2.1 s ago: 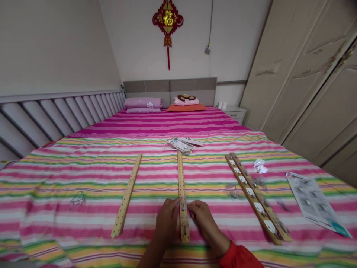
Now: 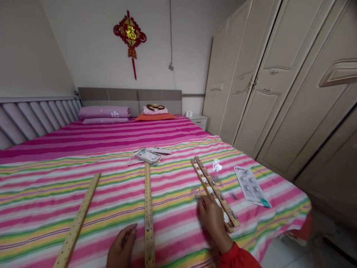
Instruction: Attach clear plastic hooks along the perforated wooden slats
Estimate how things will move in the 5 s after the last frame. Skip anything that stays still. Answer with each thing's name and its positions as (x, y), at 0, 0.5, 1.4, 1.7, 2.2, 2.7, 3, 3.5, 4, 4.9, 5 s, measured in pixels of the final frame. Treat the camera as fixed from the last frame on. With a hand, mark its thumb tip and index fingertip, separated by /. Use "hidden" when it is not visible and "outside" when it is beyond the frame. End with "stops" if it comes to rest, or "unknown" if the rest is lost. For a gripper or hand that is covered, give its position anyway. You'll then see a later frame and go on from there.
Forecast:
clear plastic adhesive hook: (198, 197) (198, 197) (175, 215) (170, 219) (169, 214) (171, 218) (171, 219) (173, 221) (176, 220) (175, 223) (175, 223)
clear plastic adhesive hook: (198, 197) (198, 197) (178, 216) (173, 219) (174, 216) (174, 218) (175, 219) (176, 221) (178, 220) (177, 224) (177, 224)
left hand: (136, 231)/(135, 226) (136, 229)/(136, 226) (177, 224)/(178, 229) (171, 223)/(170, 230) (170, 223)/(169, 229) (171, 223)/(167, 233) (168, 226)/(166, 230) (176, 230)/(173, 239) (170, 230)/(175, 216) (168, 232)/(175, 228) (169, 233)/(176, 229)
right hand: (202, 200)/(199, 199) (202, 200)/(200, 203) (180, 224)/(179, 226) (182, 230)/(180, 231) (183, 225)/(184, 233) (183, 223)/(183, 230) (181, 223)/(182, 229) (184, 222)/(188, 230) (185, 222)/(188, 229) (181, 228)/(186, 238) (181, 228)/(187, 237)

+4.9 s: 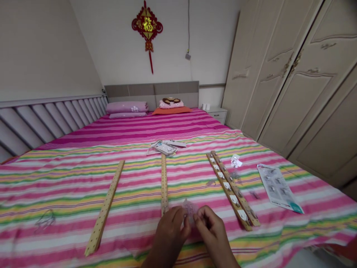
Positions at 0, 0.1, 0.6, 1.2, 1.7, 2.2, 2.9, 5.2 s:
clear plastic adhesive hook: (189, 210) (189, 210) (191, 214) (190, 214) (192, 211) (192, 211) (191, 211) (172, 189)
left hand: (182, 216)/(188, 215) (183, 217)/(189, 216) (182, 220)/(188, 224) (181, 220)/(184, 223) (191, 218)/(188, 215) (185, 216)/(192, 217) (182, 215)/(188, 215) (169, 192)/(169, 192)
right hand: (194, 215)/(199, 224) (195, 216)/(200, 224) (196, 219)/(200, 226) (197, 218)/(201, 226) (202, 214)/(205, 222) (199, 217)/(204, 224) (198, 219)/(202, 225) unknown

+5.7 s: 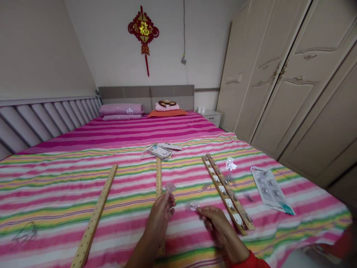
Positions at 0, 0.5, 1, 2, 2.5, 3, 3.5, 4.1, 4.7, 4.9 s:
clear plastic adhesive hook: (170, 188) (185, 190) (194, 196) (193, 195) (190, 191) (189, 210) (183, 239) outside outside outside
left hand: (171, 191)/(172, 196) (182, 192)/(186, 195) (193, 198)/(195, 201) (189, 198)/(195, 203) (188, 194)/(194, 196) (182, 205)/(182, 198) (177, 227)/(176, 204) (170, 260)/(174, 225) outside/(177, 241) (162, 262)/(173, 238)
right hand: (197, 207)/(203, 214) (200, 210)/(203, 211) (200, 211)/(202, 211) (208, 208)/(210, 212) (208, 205)/(211, 212) (201, 204)/(198, 209) (193, 232)/(185, 218) (174, 264)/(162, 267) outside (175, 264)/(160, 266)

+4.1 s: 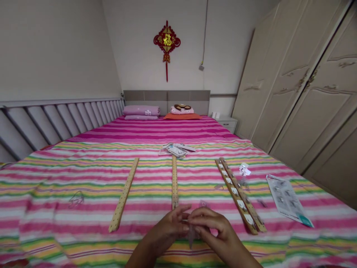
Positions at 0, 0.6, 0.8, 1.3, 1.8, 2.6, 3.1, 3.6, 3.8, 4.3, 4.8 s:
clear plastic adhesive hook: (191, 233) (188, 244) (185, 234) (179, 185) (176, 188) stops
left hand: (190, 230)/(192, 207) (187, 242)/(194, 219) (184, 229)/(191, 216) (165, 194)/(168, 194) (170, 187)/(170, 187) (170, 188)/(173, 187) (170, 190)/(175, 185) (170, 190)/(175, 185) (171, 189)/(175, 185) (166, 189)/(167, 187) (176, 203)/(174, 202)
right hand: (195, 228)/(187, 226) (195, 237)/(187, 240) (195, 231)/(185, 227) (183, 186)/(184, 190) (179, 188)/(180, 188) (177, 188)/(179, 190) (176, 186)/(176, 189) (177, 186)/(177, 190) (177, 186)/(181, 189) (214, 180)/(216, 185) (214, 206)/(211, 203)

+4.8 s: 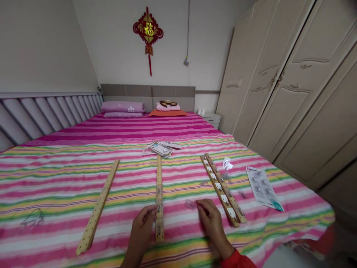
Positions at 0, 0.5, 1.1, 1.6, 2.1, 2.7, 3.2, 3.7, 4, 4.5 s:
clear plastic adhesive hook: (191, 204) (192, 198) (177, 208) (169, 214) (167, 235) (166, 228) (159, 210) (158, 189) (158, 179) (158, 179)
left hand: (158, 209)/(157, 207) (164, 213)/(164, 211) (170, 218)/(169, 215) (165, 218)/(162, 212) (162, 225)/(164, 223) (162, 232)/(159, 235) (156, 206)/(154, 212) (157, 188)/(154, 187) (156, 176)/(155, 177) (156, 177)/(156, 177)
right hand: (199, 206)/(196, 202) (197, 201)/(197, 203) (182, 219)/(184, 220) (176, 224)/(178, 225) (175, 230)/(179, 234) (171, 220)/(172, 223) (165, 209)/(166, 214) (162, 188)/(166, 194) (162, 177)/(164, 181) (163, 177)/(165, 180)

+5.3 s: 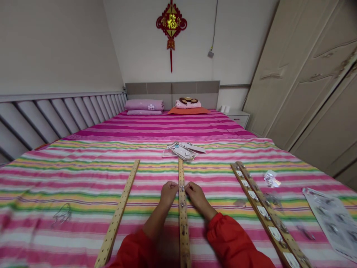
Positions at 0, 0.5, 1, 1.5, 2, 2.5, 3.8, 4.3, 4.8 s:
clear plastic adhesive hook: (240, 203) (240, 203) (240, 203) (240, 203) (236, 203) (227, 218) (204, 254) (196, 237) (185, 194)
left hand: (178, 186)/(178, 187) (179, 185)/(178, 186) (174, 194)/(172, 192) (168, 221)/(165, 217) (167, 225)/(166, 220) (167, 223)/(165, 219) (204, 251)/(195, 255) (193, 228)/(190, 233) (184, 187)/(181, 191)
right hand: (185, 186)/(188, 192) (185, 185)/(189, 191) (211, 206)/(209, 208) (247, 209)/(240, 204) (242, 206)/(237, 203) (235, 219)/(231, 214) (212, 247)/(209, 246) (202, 238)/(205, 244) (190, 190)/(194, 196)

